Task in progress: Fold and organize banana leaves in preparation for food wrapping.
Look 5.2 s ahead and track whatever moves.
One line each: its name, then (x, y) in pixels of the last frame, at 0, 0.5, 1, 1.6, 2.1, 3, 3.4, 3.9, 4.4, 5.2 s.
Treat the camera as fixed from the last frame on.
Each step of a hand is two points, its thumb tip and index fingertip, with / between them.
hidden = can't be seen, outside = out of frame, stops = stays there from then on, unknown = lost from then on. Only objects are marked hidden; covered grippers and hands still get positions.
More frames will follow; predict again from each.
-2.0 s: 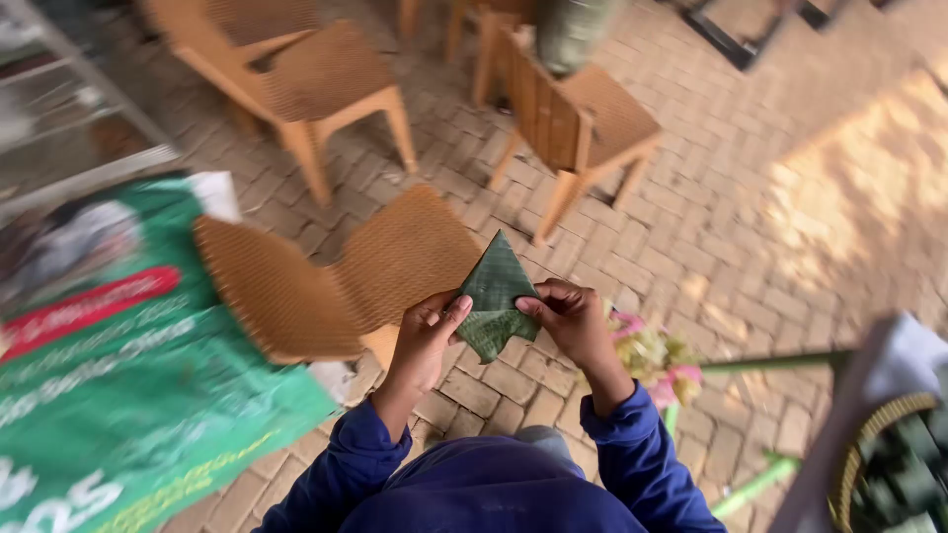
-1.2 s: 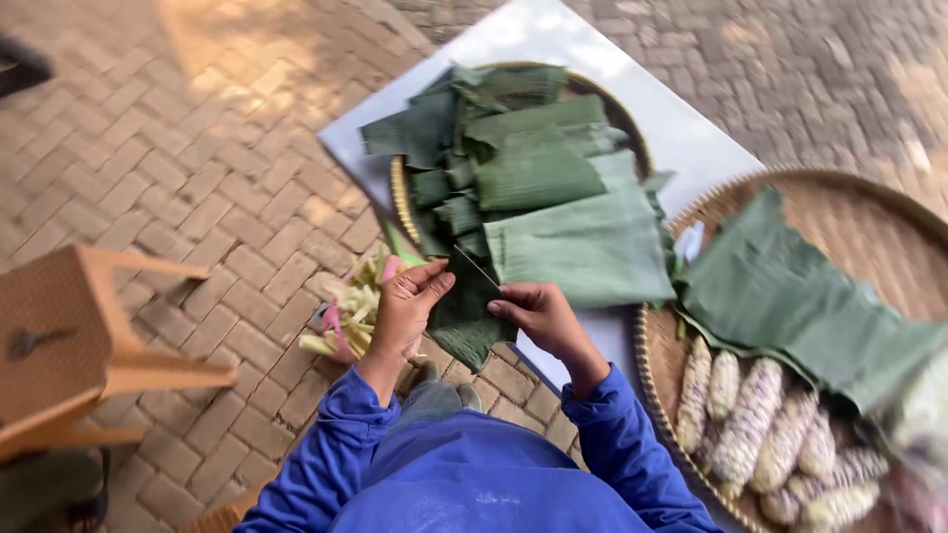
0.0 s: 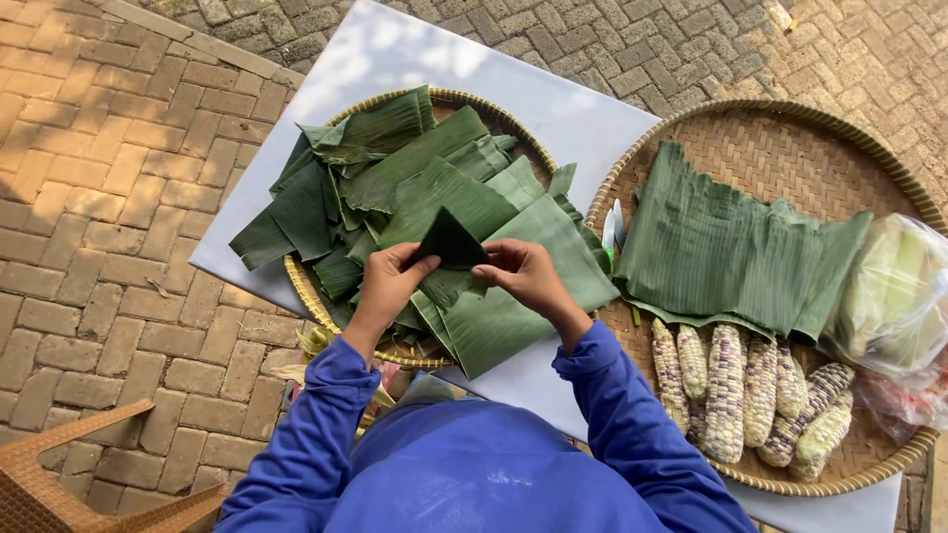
folded banana leaf triangle: (449, 258) (233, 268) (271, 257) (366, 231) (468, 257) (521, 263) (541, 277) (553, 287) (575, 285) (472, 298)
dark folded banana leaf: (304, 212) (300, 214) (308, 215) (419, 230) (522, 276) (573, 283) (599, 299) (614, 298) (633, 299) (531, 279)
dark folded banana leaf: (262, 240) (262, 240) (262, 240) (262, 240) (262, 240) (262, 240) (262, 240) (262, 240) (307, 223) (318, 228)
left hand: (436, 264)/(439, 249) (227, 274)/(223, 265) (264, 264)/(249, 258) (354, 234)/(342, 225) (473, 271)/(471, 248) (524, 280)/(522, 261) (546, 291)/(544, 282) (502, 269)/(509, 260) (289, 185)/(277, 175) (317, 227)/(307, 209)
right hand: (477, 274)/(472, 260) (319, 217)/(330, 196) (301, 232)/(325, 185) (420, 220)/(409, 223) (533, 235)/(526, 217) (599, 354)/(610, 325) (572, 307)/(571, 299) (585, 306)/(588, 299) (605, 306)/(611, 297) (509, 295)/(509, 283)

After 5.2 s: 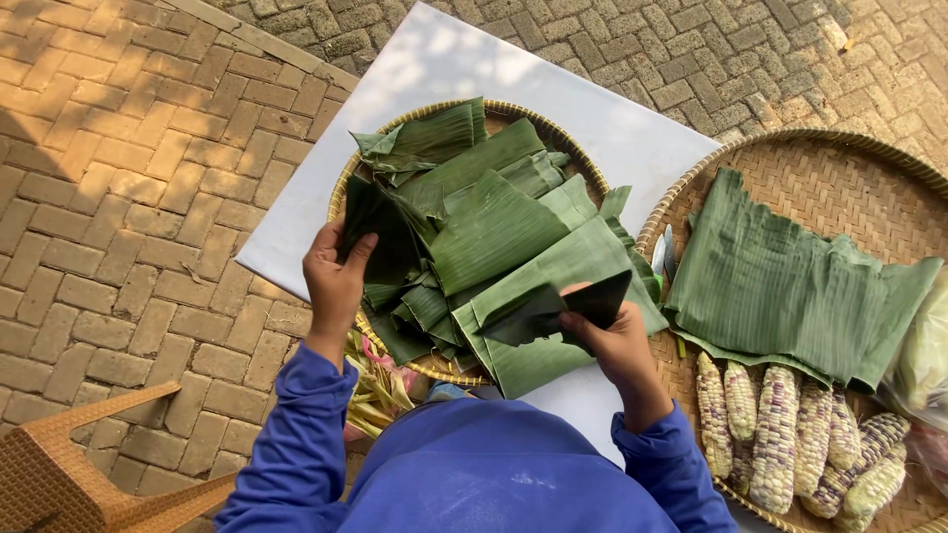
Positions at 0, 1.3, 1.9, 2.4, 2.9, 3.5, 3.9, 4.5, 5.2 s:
folded banana leaf triangle: (526, 317) (660, 341) (716, 241) (728, 246) stops
dark folded banana leaf: (595, 303) (677, 355) hidden hidden hidden hidden hidden hidden hidden
dark folded banana leaf: (373, 237) (631, 376) hidden hidden hidden hidden hidden hidden hidden
small green banana leaf piece: hidden (383, 197) (383, 197) (398, 209) (416, 259) (486, 319) (514, 327) (545, 319) (526, 327)
pale green banana leaf piece: hidden hidden hidden hidden (399, 204) (441, 212) stops
left hand: (372, 236)/(362, 216) (652, 336)/(653, 315) (335, 264)/(336, 241) (375, 214)/(364, 204) (380, 248)/(379, 229) (451, 308)/(460, 266) (511, 317)/(512, 274) (526, 315)/(518, 263) (508, 291)/(519, 297)
right hand: (566, 316)/(566, 304) (660, 358)/(675, 315) (706, 223)/(776, 195) (468, 289)/(446, 240) (440, 255)/(444, 225) (489, 306)/(495, 254) (523, 318)/(524, 287) (570, 338)/(559, 303) (560, 346)/(538, 317)

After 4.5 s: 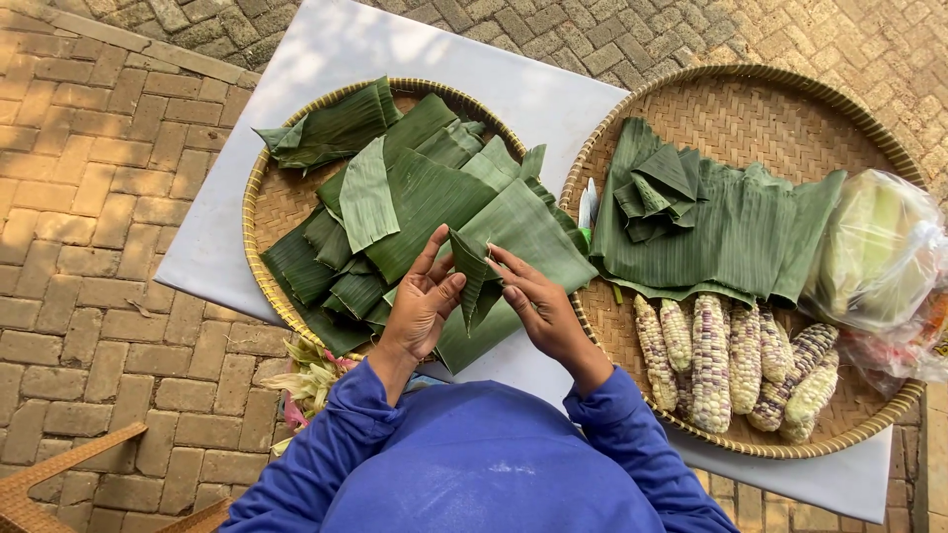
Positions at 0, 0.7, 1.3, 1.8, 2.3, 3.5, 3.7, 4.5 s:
small green banana leaf piece: (472, 277) (458, 291) (485, 307) (485, 284) (496, 315) (548, 284) (613, 203) (643, 179)
left hand: (459, 278)/(446, 230) (444, 261)/(457, 266) (467, 287)/(472, 279) (453, 270)/(471, 263) (466, 277)/(487, 272) (520, 281)/(524, 258) (520, 280)/(525, 260) (304, 176)/(296, 164)
right hand: (502, 293)/(487, 261) (494, 303)/(464, 276) (501, 312)/(507, 275) (485, 320)/(496, 292) (519, 295)/(508, 293) (550, 277)/(546, 264) (626, 201)/(628, 191) (667, 169)/(685, 149)

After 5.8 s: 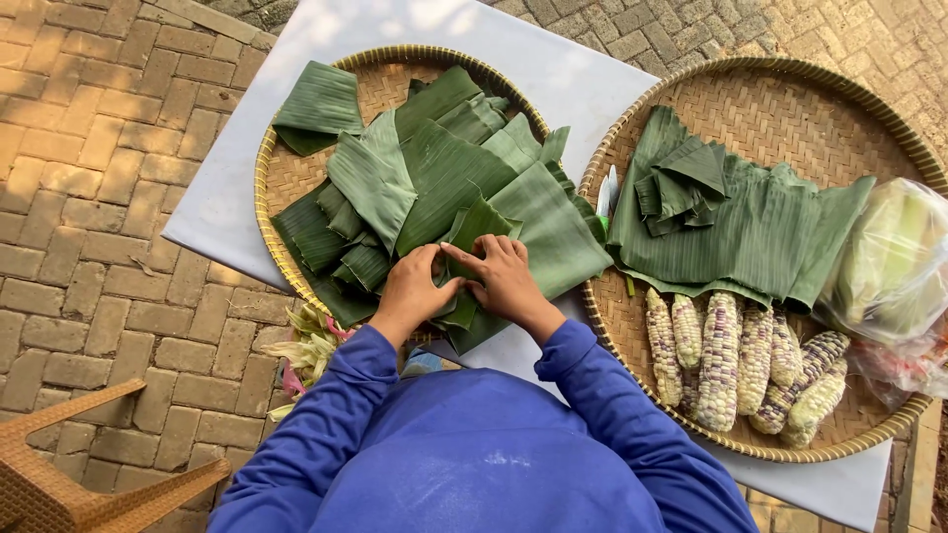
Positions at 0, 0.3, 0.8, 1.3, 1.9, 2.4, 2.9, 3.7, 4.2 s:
torn banana leaf piece: (471, 252) (465, 267) (504, 272) (452, 266) (472, 264) (496, 232) stops
broad banana leaf strip: (317, 108) (317, 108) (317, 108) (317, 108) (330, 120) (421, 156) (456, 281) (504, 328) (531, 278)
left hand: (464, 284)/(440, 247) (442, 259)/(442, 255) (442, 264)/(450, 238) (429, 266)/(459, 255) (305, 169)/(312, 153) (394, 195)/(388, 180) (416, 244)/(454, 220) (466, 273)/(495, 291) (499, 275)/(509, 227)
right hand: (464, 289)/(444, 246) (490, 248)/(508, 180) (564, 228)/(555, 220) (461, 341)/(445, 332) (499, 320)/(497, 303) (519, 258)/(490, 255) (509, 268)/(521, 231) (582, 300)/(548, 291) (602, 260)/(603, 200)

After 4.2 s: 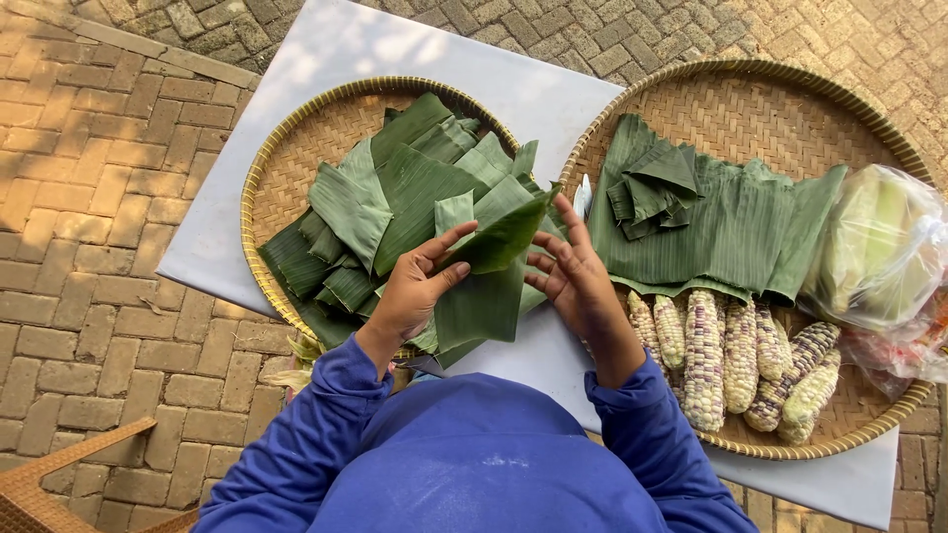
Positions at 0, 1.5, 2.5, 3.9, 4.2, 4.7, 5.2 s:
broad banana leaf strip: (489, 266) (513, 275) (439, 251) (470, 287) (487, 265) (571, 258) (692, 147)
left hand: (473, 275)/(479, 229) (467, 283)/(487, 259) (420, 259)/(417, 238) (470, 255)/(476, 242) (469, 247)/(485, 239) (523, 269)/(530, 252) (649, 149)/(651, 139)
right hand: (563, 249)/(564, 196) (546, 249)/(536, 202) (461, 280)/(472, 243) (466, 292)/(465, 262) (506, 278)/(494, 281) (582, 259)/(579, 253) (704, 150)/(713, 133)

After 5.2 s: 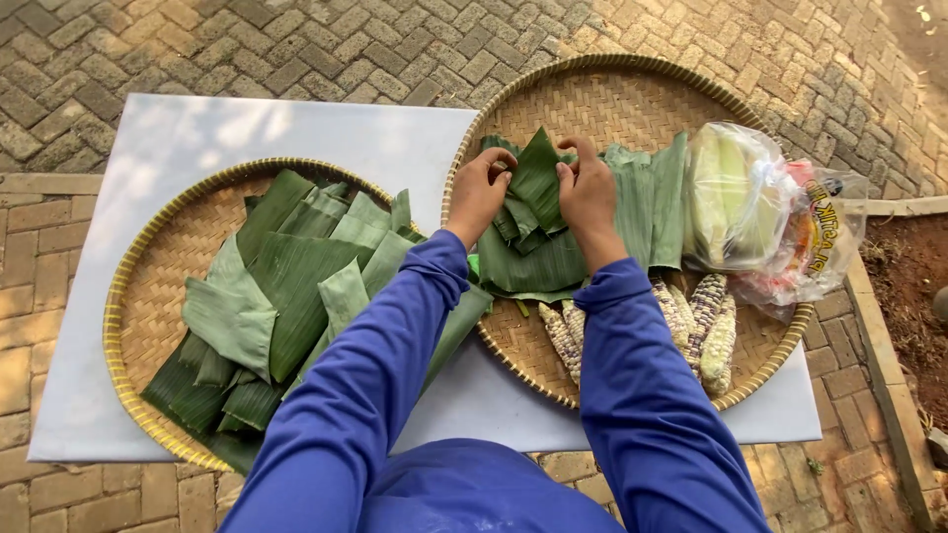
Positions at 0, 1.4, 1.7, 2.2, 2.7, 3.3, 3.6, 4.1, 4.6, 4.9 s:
torn banana leaf piece: (344, 303) (344, 303) (344, 303) (344, 303) (344, 303) (344, 303) (344, 303) (373, 375) (373, 337) (459, 201)
broad banana leaf strip: (539, 181) (521, 198) (529, 203) (524, 215) (463, 246) stops
pale green banana leaf piece: (231, 308) (231, 308) (231, 308) (231, 308) (231, 308) (247, 306) (354, 338) (481, 231) (396, 320) (444, 174)
left hand: (510, 175)/(509, 165) (512, 225)/(517, 196) (517, 242)/(512, 215) (399, 335)/(395, 289) (284, 369)/(225, 336) (278, 403)/(245, 366) (230, 419)/(213, 397) (365, 409)/(338, 386) (363, 382)/(347, 337) (248, 363)/(235, 338)
right hand: (561, 163)/(564, 144) (525, 195)/(545, 169) (516, 184)/(531, 155) (494, 196)/(518, 153) (341, 270)/(335, 252) (262, 316)/(268, 305) (371, 350)/(378, 332) (485, 255)/(498, 227) (405, 341)/(401, 325) (445, 185)/(459, 159)

